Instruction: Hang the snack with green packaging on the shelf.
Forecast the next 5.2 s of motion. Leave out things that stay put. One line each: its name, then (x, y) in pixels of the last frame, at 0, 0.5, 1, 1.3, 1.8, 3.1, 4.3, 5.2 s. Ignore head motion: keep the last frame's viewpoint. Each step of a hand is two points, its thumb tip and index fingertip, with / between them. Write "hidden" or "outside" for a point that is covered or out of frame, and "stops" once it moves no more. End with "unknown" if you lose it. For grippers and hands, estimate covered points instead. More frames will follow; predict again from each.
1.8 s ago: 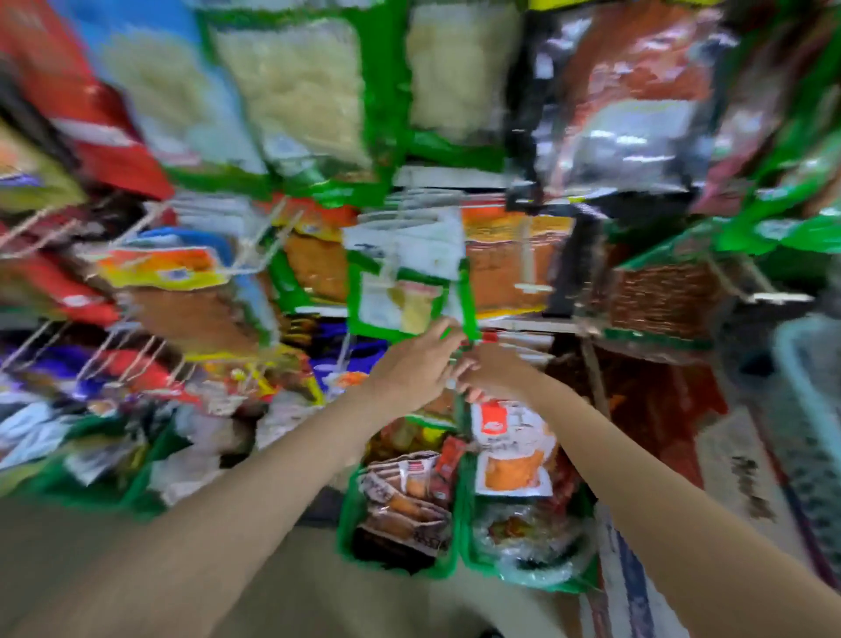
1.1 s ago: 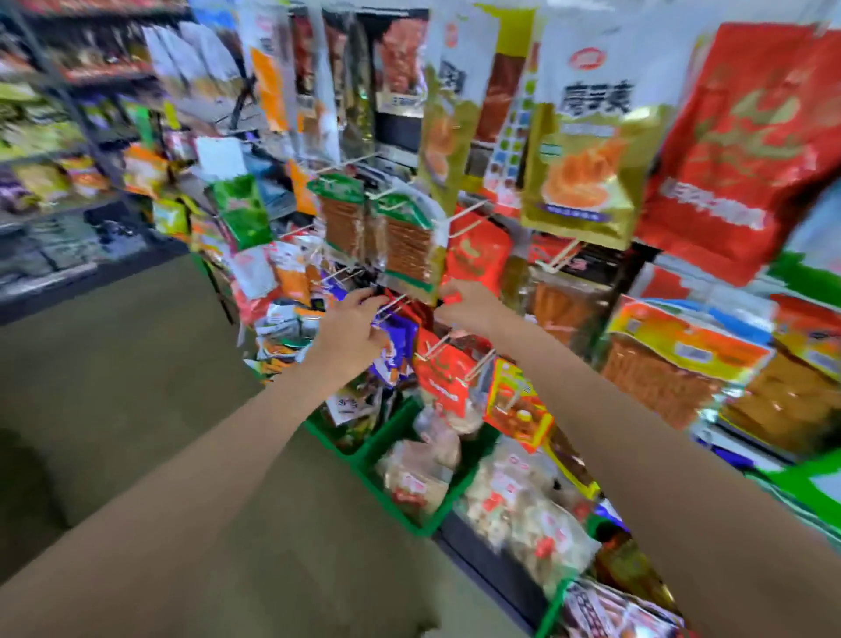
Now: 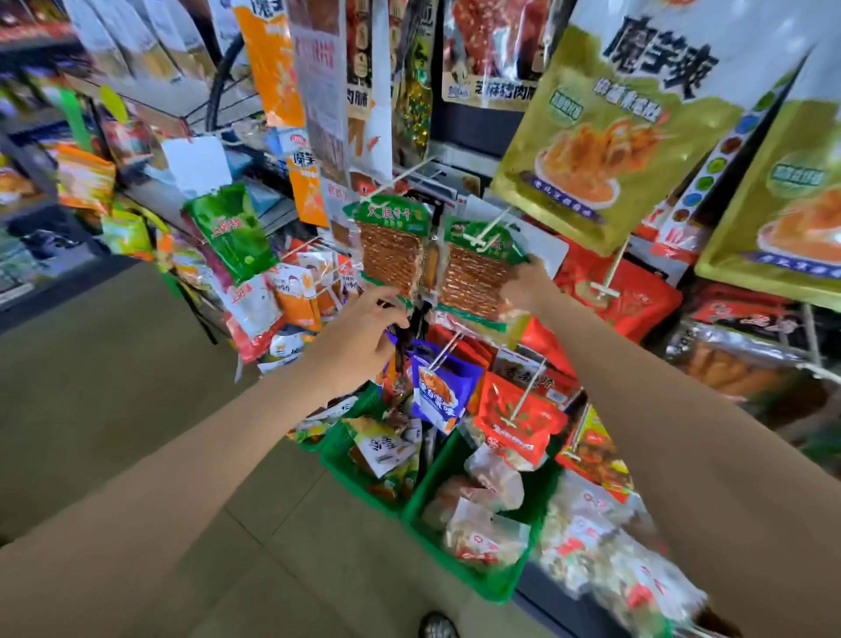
green-topped clear pack of spicy strips: (477, 274) (481, 428) outside hidden hidden hidden outside outside
left hand: (388, 333)/(407, 322) (514, 316)/(537, 298) outside outside unknown
right hand: (497, 292)/(509, 283) (554, 331)/(532, 334) outside unknown

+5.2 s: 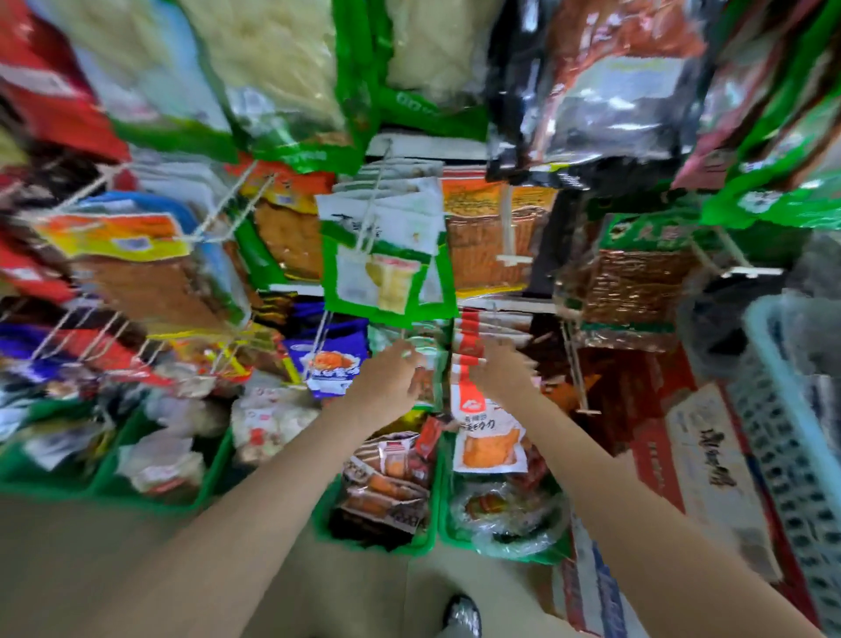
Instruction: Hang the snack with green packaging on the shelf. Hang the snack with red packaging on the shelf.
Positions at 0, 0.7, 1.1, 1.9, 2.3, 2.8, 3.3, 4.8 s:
large red beef ball pouch: (26, 270) (26, 270) (26, 270) (10, 252) outside outside (27, 20) (84, 34)
left hand: (411, 376)/(423, 355) outside outside outside outside outside outside outside
right hand: (476, 367)/(480, 347) outside outside outside outside outside outside outside

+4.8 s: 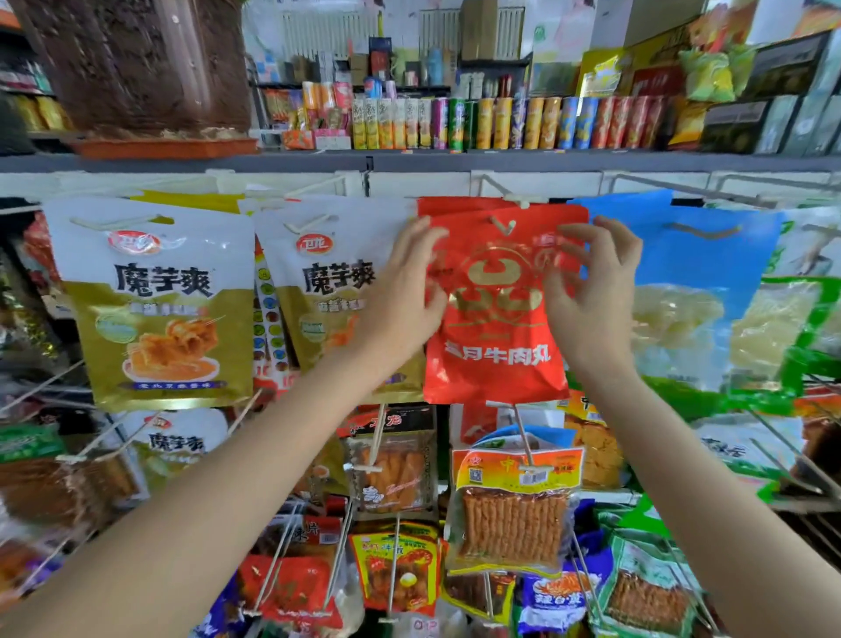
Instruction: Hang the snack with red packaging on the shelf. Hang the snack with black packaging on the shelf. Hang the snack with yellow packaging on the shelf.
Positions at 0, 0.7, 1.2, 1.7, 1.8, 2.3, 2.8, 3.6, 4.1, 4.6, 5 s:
large red beef ball pouch: (499, 303) (553, 289) stops
black-topped clear snack pack: (328, 467) (295, 455) (287, 475) (331, 588) (357, 593) (395, 493) (384, 473) (374, 470) stops
white and olive-yellow konjac snack pouch: (342, 292) (342, 292) (342, 292) (342, 292) (342, 292) (342, 292) (342, 292) (342, 292) (336, 303) (301, 340) (161, 532)
left hand: (436, 287)/(450, 231) (184, 446)/(203, 459) (128, 462)/(149, 469) (271, 487)/(265, 507) (292, 523)/(279, 533) (354, 448)/(351, 460) (336, 453)/(355, 410) (239, 307)/(264, 283) (283, 314)/(277, 280) (228, 295)/(231, 288) (68, 396)/(60, 384)
right hand: (558, 266)/(555, 233) (269, 463)/(273, 450) (263, 446)/(272, 466) (292, 481)/(305, 472) (326, 525)/(330, 529) (391, 450)/(397, 460) (414, 430)/(406, 417) (383, 245)/(400, 183) (380, 231)/(395, 257) (353, 223)/(351, 266) (215, 394)/(242, 440)

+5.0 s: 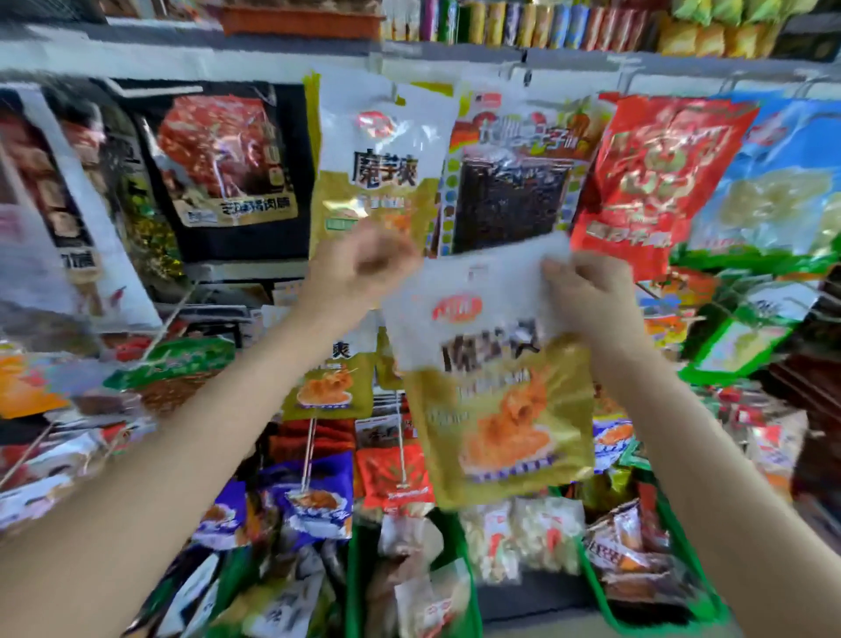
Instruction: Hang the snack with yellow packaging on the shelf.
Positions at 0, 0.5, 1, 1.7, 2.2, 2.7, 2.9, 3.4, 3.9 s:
white and olive-yellow konjac snack pouch: (497, 371) (427, 381) (436, 396) (400, 329) (400, 329) (400, 329) (400, 329) (400, 329) hidden
white and olive-yellow konjac snack pouch: (381, 178) (381, 178) (381, 178) (381, 178) (386, 210) (426, 380) (422, 468) (424, 405) (415, 356)
left hand: (427, 259)/(425, 246) (400, 343)/(400, 349) (403, 337)/(403, 344) (357, 234)/(365, 212) (301, 166)/(302, 206) (374, 341)/(376, 319) (399, 409)/(373, 417) (403, 348)/(377, 360) (386, 320)/(390, 322)
right hand: (540, 253)/(547, 295) (470, 342)/(474, 359) (478, 334)/(482, 356) (436, 226)/(449, 197) (436, 130)/(433, 133) (450, 320)/(439, 318) (465, 405)/(478, 408) (445, 342)/(462, 362) (464, 316)/(455, 330)

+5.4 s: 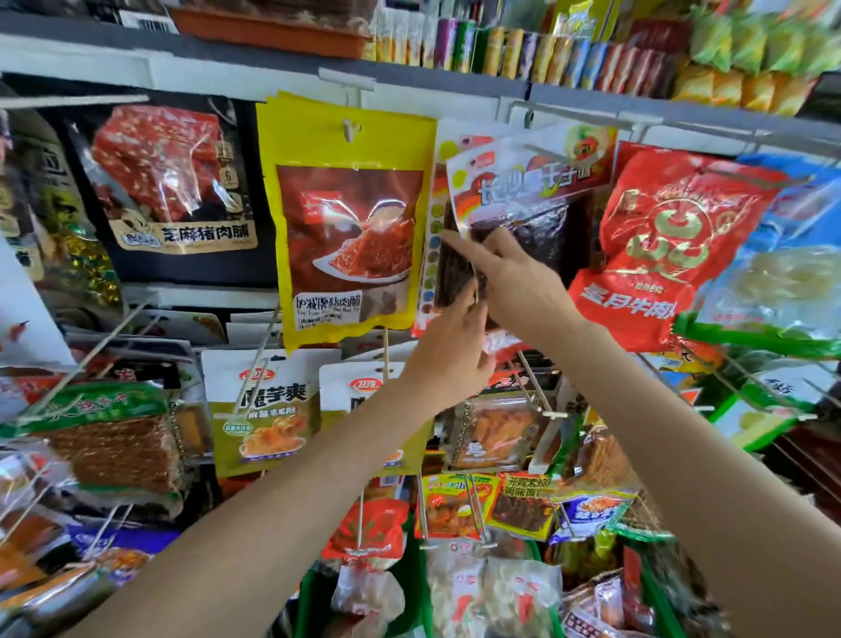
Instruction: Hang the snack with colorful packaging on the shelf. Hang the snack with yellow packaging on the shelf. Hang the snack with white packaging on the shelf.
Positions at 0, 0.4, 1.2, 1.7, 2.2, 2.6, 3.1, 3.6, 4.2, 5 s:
white and olive-yellow konjac snack pouch: (267, 408) (267, 408) (267, 408) (267, 408) (267, 408) (250, 409) (244, 418) (238, 502) (369, 525) (352, 419)
colorful pack of dark dried tofu: (526, 217) (527, 231) (507, 247) stops
bright yellow pouch with red picture: (348, 221) (348, 221) (362, 245) (373, 264) (344, 230) stops
left hand: (486, 346)/(485, 288) (429, 312)/(427, 276) (313, 153)/(308, 198) (308, 238)/(295, 271) (189, 370)/(199, 344) (164, 409)/(187, 367) (175, 387)/(197, 362) (195, 431)/(219, 414) (344, 445)/(339, 450) (255, 459)/(277, 427)
right hand: (490, 275)/(447, 220) (470, 289)/(437, 263) (380, 224)/(370, 234) (405, 242)/(423, 229) (290, 368)/(277, 345) (292, 408)/(284, 337) (282, 382)/(284, 368) (252, 421)/(242, 431) (383, 457)/(375, 465) (380, 406)/(342, 400)

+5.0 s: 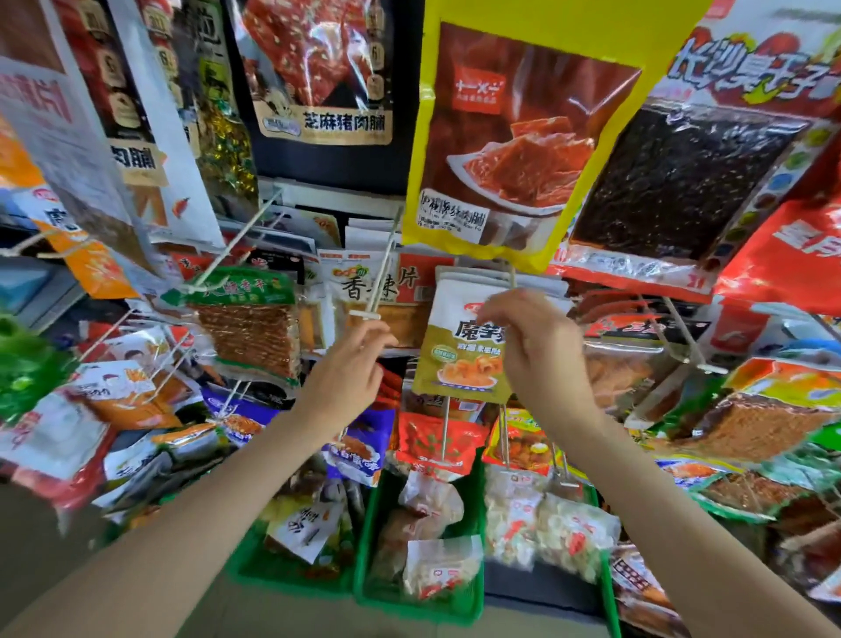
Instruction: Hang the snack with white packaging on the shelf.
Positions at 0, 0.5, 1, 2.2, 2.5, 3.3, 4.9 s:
white spicy slice snack pack: (381, 296) (359, 309) (365, 430) (619, 592) (545, 576) (463, 510) (421, 469)
left hand: (375, 361)/(395, 335) (300, 341)/(312, 296) (345, 385)/(363, 335) (610, 555)/(600, 557) (524, 534)/(521, 533) (431, 421)/(435, 407) unknown
right hand: (520, 328)/(480, 316) (403, 285)/(404, 281) (382, 389)/(378, 402) (630, 562)/(645, 580) (551, 545)/(559, 551) (483, 491)/(483, 501) (451, 457)/(442, 457)

